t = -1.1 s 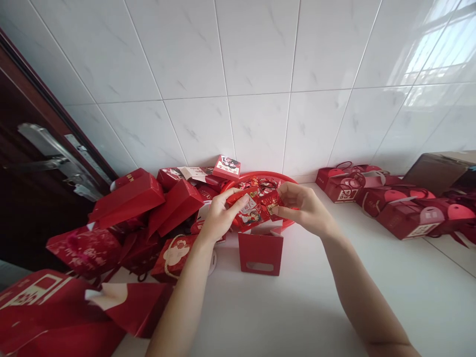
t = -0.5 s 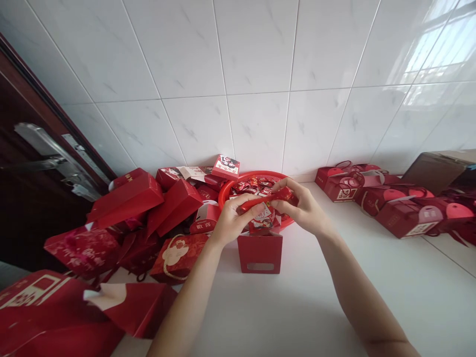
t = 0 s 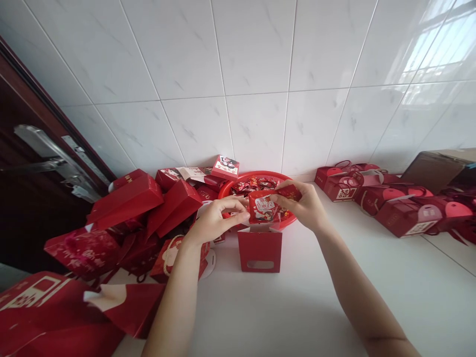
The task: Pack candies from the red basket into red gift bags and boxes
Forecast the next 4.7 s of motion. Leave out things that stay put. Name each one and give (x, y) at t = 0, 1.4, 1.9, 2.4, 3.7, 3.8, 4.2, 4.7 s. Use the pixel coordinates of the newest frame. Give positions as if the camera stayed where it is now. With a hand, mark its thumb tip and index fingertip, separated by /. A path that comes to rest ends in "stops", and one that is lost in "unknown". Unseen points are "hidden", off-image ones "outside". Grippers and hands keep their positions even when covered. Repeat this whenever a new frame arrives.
red gift bag with window: (260, 250) (260, 254) (261, 255) (259, 257) (256, 225) (256, 225) (260, 223) (258, 230)
handful of red wrapped candies: (265, 207) (258, 228) (262, 230) (258, 231) hidden hidden hidden hidden
left hand: (251, 214)/(247, 220) (255, 241)/(259, 218) (256, 242)/(260, 225) (253, 244)/(261, 226) (245, 199)/(245, 194) (245, 199)/(246, 193) (245, 197)/(237, 177) (243, 201)/(240, 197)
right hand: (269, 196)/(274, 196) (259, 225)/(253, 227) (260, 232)/(260, 237) (261, 244)/(263, 241) (272, 190)/(271, 195) (268, 197)/(270, 196) (270, 195)/(275, 196) (276, 193)/(275, 195)

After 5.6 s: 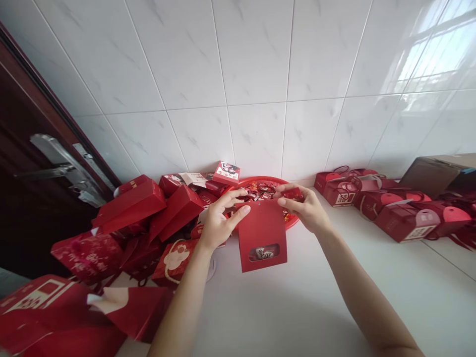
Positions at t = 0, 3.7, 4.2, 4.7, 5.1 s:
red gift bag with window: (263, 236) (433, 248) stops
gift bag with cartoon couple: (132, 310) (130, 336) (172, 307) (214, 278) (268, 251)
left hand: (250, 206)/(247, 194) (150, 272)/(146, 261) unknown
right hand: (277, 199)/(277, 193) (296, 249)/(299, 255) (293, 252)/(296, 259) (285, 259)/(289, 264) (288, 260)/(281, 240)

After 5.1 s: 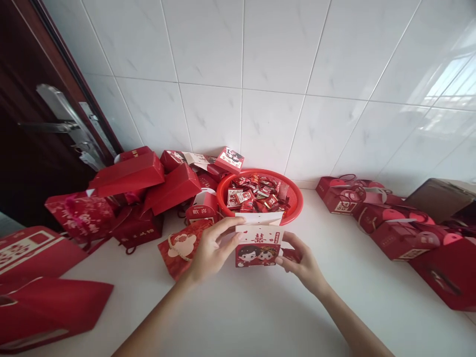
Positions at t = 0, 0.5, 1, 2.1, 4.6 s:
gift bag with cartoon couple: (258, 243) (253, 249) (254, 254) (259, 260) (258, 260)
left hand: (243, 232)/(245, 222) (247, 229)/(248, 230) (246, 254)/(240, 228) (243, 259)/(242, 227) (261, 193)/(259, 186)
right hand: (276, 256)/(273, 235) (267, 256)/(273, 246) (266, 259)/(270, 243) (263, 186)/(276, 196) (265, 196)/(267, 189)

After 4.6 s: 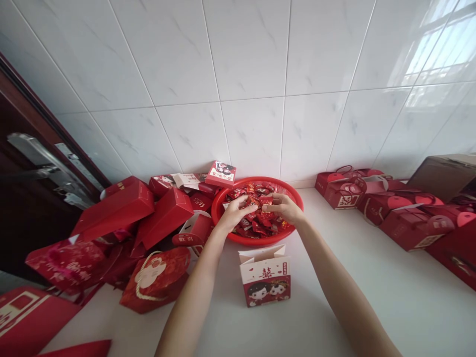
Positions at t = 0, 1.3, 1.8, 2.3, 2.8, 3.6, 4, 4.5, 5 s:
handful of red candy packets: (266, 206) (266, 204) (274, 199) (278, 195) (279, 198) stops
left hand: (258, 205)/(255, 197) (258, 204)/(256, 197) (252, 221)/(252, 217) (245, 235)/(252, 217) (244, 210)/(246, 205) (250, 237)/(256, 221) (251, 237)/(255, 222) (254, 208)/(250, 205) (245, 198)/(245, 204)
right hand: (261, 208)/(263, 200) (261, 210)/(259, 200) (265, 199)/(269, 196) (268, 194)/(271, 192) (270, 191)/(274, 191) (268, 192)/(273, 191) stops

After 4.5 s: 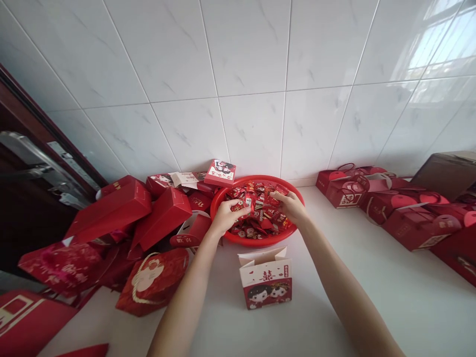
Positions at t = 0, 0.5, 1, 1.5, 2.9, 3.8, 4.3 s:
small red and white wrapped candy: hidden hidden (256, 224) (256, 226) (250, 205) (249, 241) hidden
left hand: (253, 208)/(250, 205) (244, 198)/(245, 204) (240, 205)/(245, 206) (256, 230)/(255, 220) (249, 206)/(248, 210) (254, 249)/(257, 260) (263, 273)/(264, 282)
right hand: (268, 192)/(272, 191) (267, 193)/(271, 192) (267, 195)/(271, 193) (266, 196)/(271, 194) (263, 204)/(260, 195) (267, 196)/(268, 194) (268, 196)/(268, 195)

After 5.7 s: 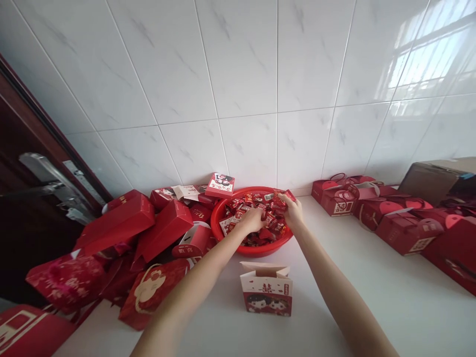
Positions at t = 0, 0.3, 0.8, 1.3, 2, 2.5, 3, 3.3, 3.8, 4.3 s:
gift bag with cartoon couple: (267, 291) (267, 291) (267, 291) (267, 291) (262, 273) stops
handful of red candy packets: (285, 201) (284, 200) (273, 199) (287, 206) (263, 231) (267, 234) (262, 238) (262, 242) (259, 244) hidden
small wrapped candy: (263, 214) (258, 213) (241, 214) hidden hidden hidden hidden hidden hidden hidden
left hand: (265, 224)/(264, 224) (263, 218)/(260, 222) (251, 219)/(249, 219) (261, 262)/(267, 258) (261, 263)/(260, 244) (261, 264)/(260, 241) (261, 263)/(259, 243) (261, 265)/(260, 240) (261, 266)/(261, 245) (261, 263)/(261, 236)
right hand: (277, 194)/(279, 195) (276, 194)/(277, 194) (264, 198)/(265, 197) (278, 213)/(279, 207) (256, 241)/(250, 230) (263, 241)/(259, 239) (258, 247)/(251, 239) (262, 246)/(258, 247) (259, 255)/(250, 250) (264, 217)/(253, 248)

